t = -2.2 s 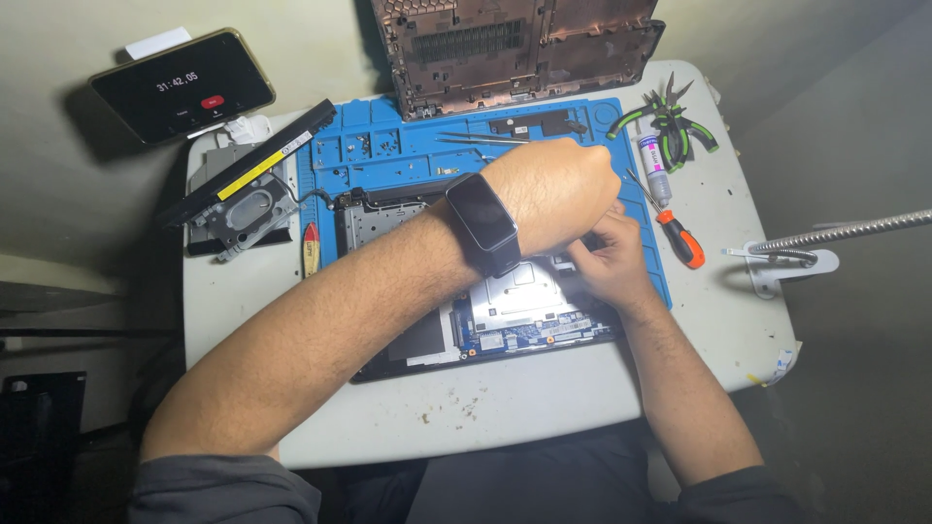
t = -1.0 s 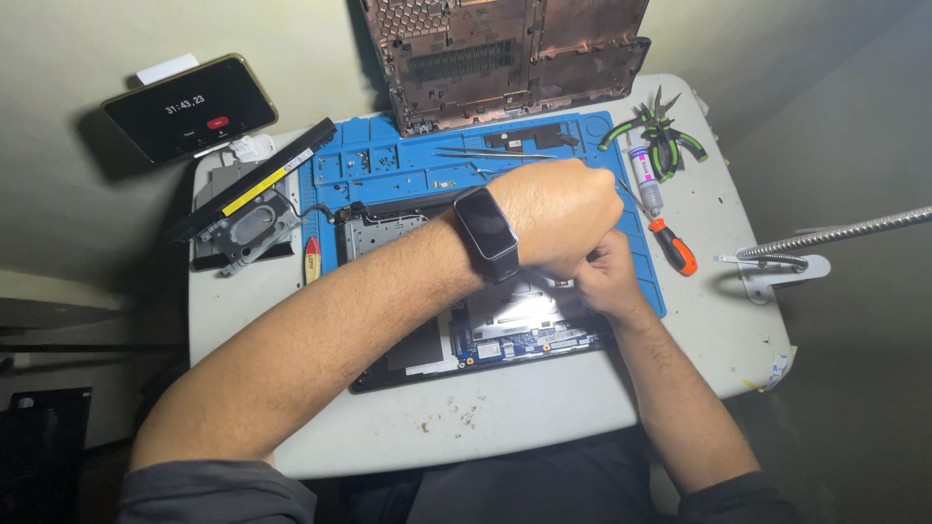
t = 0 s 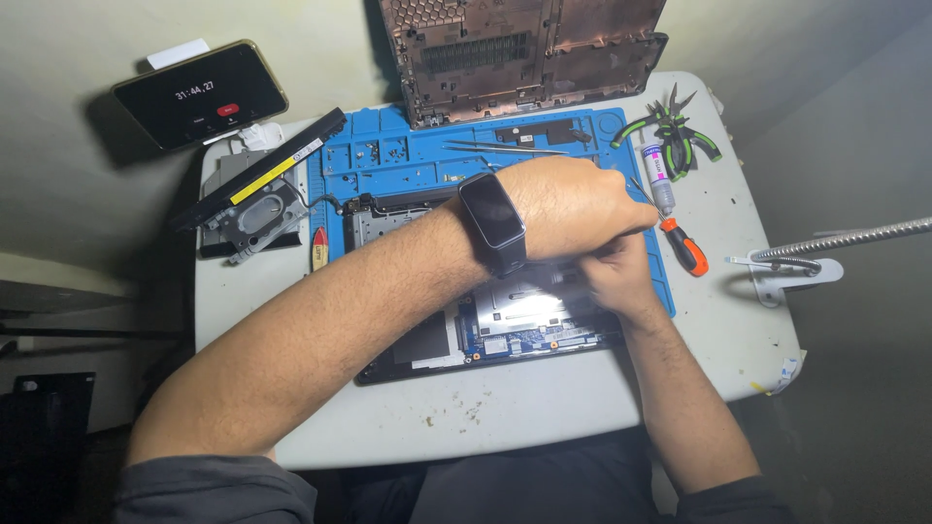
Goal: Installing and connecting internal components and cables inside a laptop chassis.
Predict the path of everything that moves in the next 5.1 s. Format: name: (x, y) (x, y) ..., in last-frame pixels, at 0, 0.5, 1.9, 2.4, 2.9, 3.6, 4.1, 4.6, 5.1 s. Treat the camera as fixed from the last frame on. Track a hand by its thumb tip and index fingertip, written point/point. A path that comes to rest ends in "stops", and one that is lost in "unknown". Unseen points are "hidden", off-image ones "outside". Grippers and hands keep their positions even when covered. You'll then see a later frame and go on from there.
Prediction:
left hand: (605, 221)/(622, 230) (580, 201)/(572, 217) (590, 213)/(575, 226) (588, 210)/(573, 221) (596, 219)/(577, 226) (590, 222)/(579, 224) (595, 210)/(581, 225) stops
right hand: (571, 247)/(573, 243) (563, 243)/(570, 237) (558, 240)/(584, 205) (565, 235)/(600, 212) (559, 236)/(590, 201) (557, 233)/(614, 229) (569, 231)/(590, 208) (562, 230)/(602, 223) (578, 230)/(610, 226)

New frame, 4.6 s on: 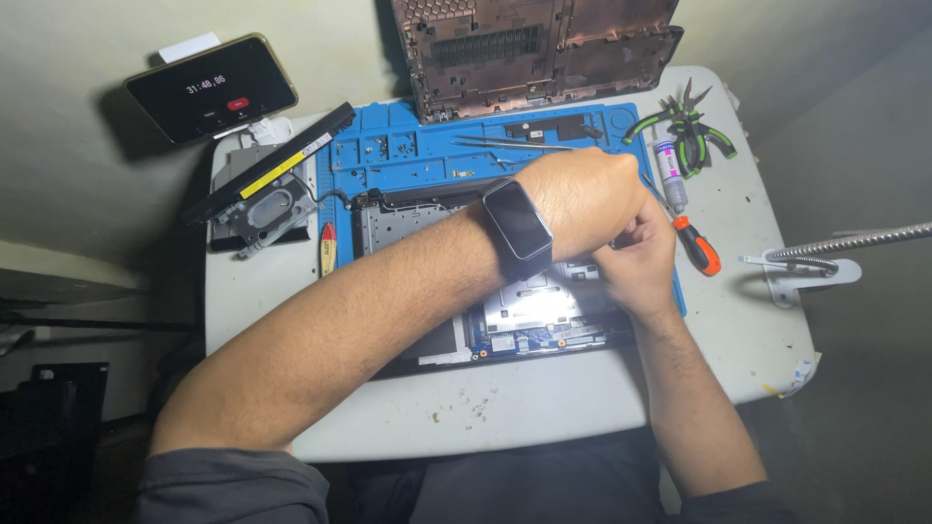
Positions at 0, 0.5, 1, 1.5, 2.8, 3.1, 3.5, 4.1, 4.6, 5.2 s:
left hand: (609, 212)/(592, 219) (609, 209)/(595, 215) (605, 206)/(590, 221) (539, 225)/(526, 227) (533, 266)/(517, 250) (543, 260)/(527, 261) (551, 253)/(540, 262) (543, 270)/(545, 278) (550, 245)/(551, 255) (555, 247)/(556, 254)
right hand: (573, 226)/(614, 219) (589, 227)/(622, 222) (587, 224)/(627, 247) (559, 249)/(548, 243) (530, 278)/(523, 272) (538, 283)/(533, 273) (541, 283)/(540, 274) (553, 274)/(545, 286) (538, 269)/(563, 245) (533, 274)/(569, 253)

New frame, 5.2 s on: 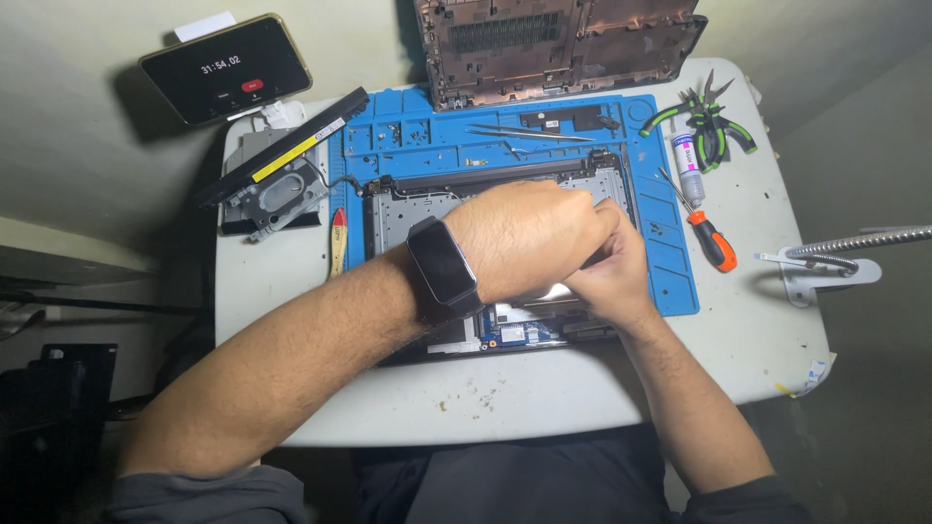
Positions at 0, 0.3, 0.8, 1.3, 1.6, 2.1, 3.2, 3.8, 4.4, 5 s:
blue-handled precision screwdriver: hidden hidden hidden hidden hidden hidden hidden hidden (538, 213) (464, 322)
left hand: (570, 236)/(571, 242) (577, 240)/(586, 249) (574, 244)/(585, 247) (583, 248)/(597, 259) (580, 242)/(593, 246) (587, 253)/(600, 264) (584, 250)/(597, 256) (585, 249)/(601, 259) (523, 211)/(509, 199) (426, 360)/(446, 354)
right hand: (545, 264)/(582, 243) (552, 265)/(562, 244) (552, 260)/(596, 237) (573, 261)/(565, 248) (558, 259)/(602, 242) (571, 260)/(567, 248) (560, 268)/(567, 250) (564, 265)/(576, 258) (603, 213)/(602, 210) (577, 225)/(577, 233)

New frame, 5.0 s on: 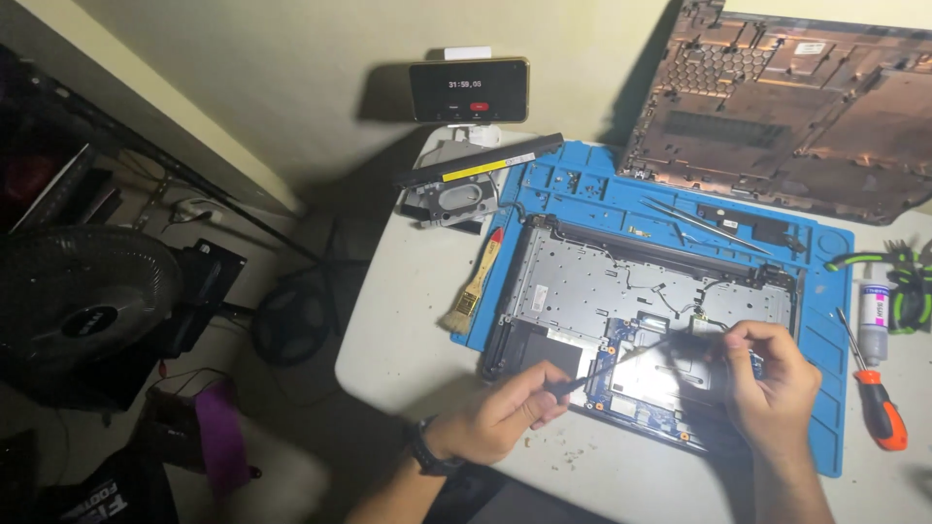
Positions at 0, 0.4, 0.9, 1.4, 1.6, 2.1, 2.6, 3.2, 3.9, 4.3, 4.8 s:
blue-handled precision screwdriver: (594, 376) (466, 221) (476, 211) (466, 229) (462, 239) (545, 402) (558, 412) (560, 408) (566, 359) (591, 348) (597, 355)
metal drive bracket with oval cutout: (456, 199) (457, 200) (460, 197) (457, 221) (455, 231) (546, 354) (556, 363) (556, 360) (562, 358) (570, 359) (572, 355)
left hand: (547, 394)/(564, 397) (458, 239)/(456, 222) (460, 223)/(464, 202) (450, 239)/(456, 220) (451, 250)/(455, 232) (514, 361)/(546, 357) (529, 382)/(559, 380) (530, 380)/(558, 375) (544, 378)/(556, 347) (560, 354)/(571, 345) (574, 364)/(578, 353)
right hand: (732, 332)/(730, 340) (740, 339)/(716, 349) (742, 338)/(718, 350) (744, 336)/(720, 350) (743, 336)/(720, 349) (733, 333)/(720, 349) (732, 328)/(718, 348) (729, 330)/(717, 350) (719, 337)/(709, 347) (633, 355)/(633, 346) (641, 358)/(652, 357)

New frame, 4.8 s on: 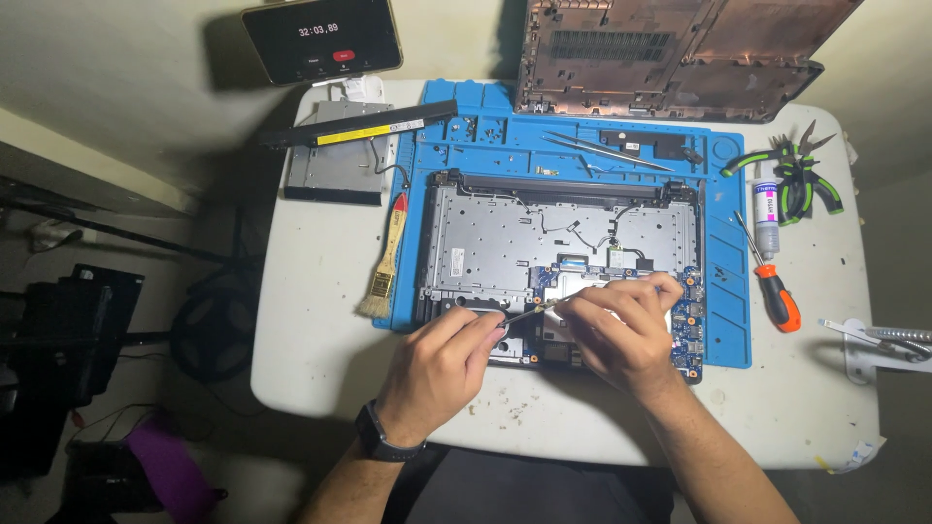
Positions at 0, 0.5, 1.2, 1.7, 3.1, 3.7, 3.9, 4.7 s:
blue-handled precision screwdriver: (517, 316) (531, 324) (509, 329) (465, 314) (518, 240) (545, 259) (548, 255) (564, 256)
left hand: (496, 330)/(498, 318) (505, 335)/(513, 321) (488, 340)/(492, 322) (454, 325)/(432, 319) (542, 245)/(525, 244) (556, 275)/(551, 254) (549, 274)/(547, 261) (571, 275)/(557, 257)
right hand: (561, 309)/(571, 306) (617, 297)/(618, 297) (613, 281)/(611, 280) (612, 277)/(599, 257) (533, 292)/(534, 286) (537, 295)/(540, 292) (549, 288)/(548, 282) (578, 267)/(571, 229)

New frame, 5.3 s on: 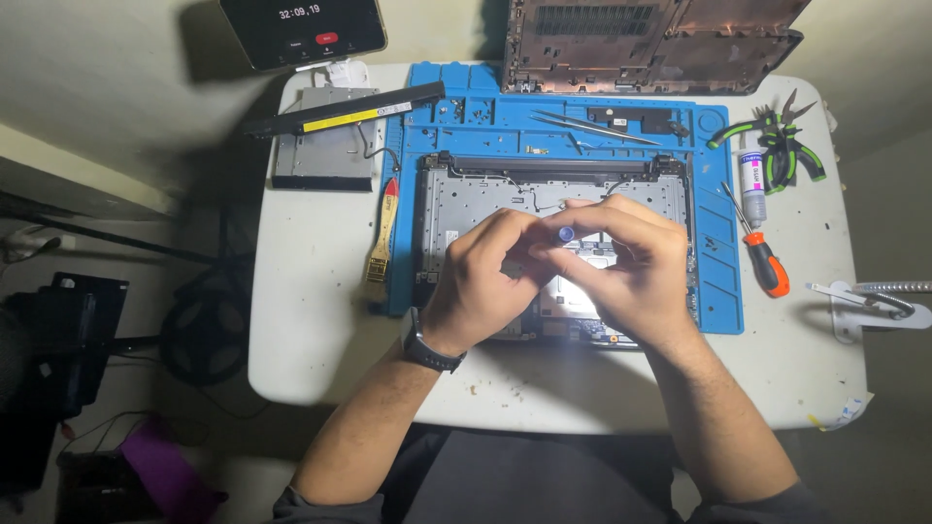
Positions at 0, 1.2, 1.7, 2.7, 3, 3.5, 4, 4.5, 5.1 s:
blue-handled precision screwdriver: (564, 237) (558, 237) hidden hidden hidden hidden hidden hidden (515, 273)
left hand: (549, 244)/(548, 239) (536, 253)/(540, 259) (575, 263)/(557, 219) (555, 243)/(546, 247) (559, 233)/(543, 245) (561, 234)/(545, 252) (574, 244)/(560, 255) (550, 233)/(529, 250) (501, 276)/(479, 289)
right hand: (539, 246)/(550, 226) (553, 249)/(542, 226) (545, 249)/(601, 223) (584, 254)/(591, 246) (572, 264)/(583, 261) (574, 263)/(584, 260) (575, 262)/(582, 258) (575, 261)/(579, 250) (567, 265)/(568, 257)

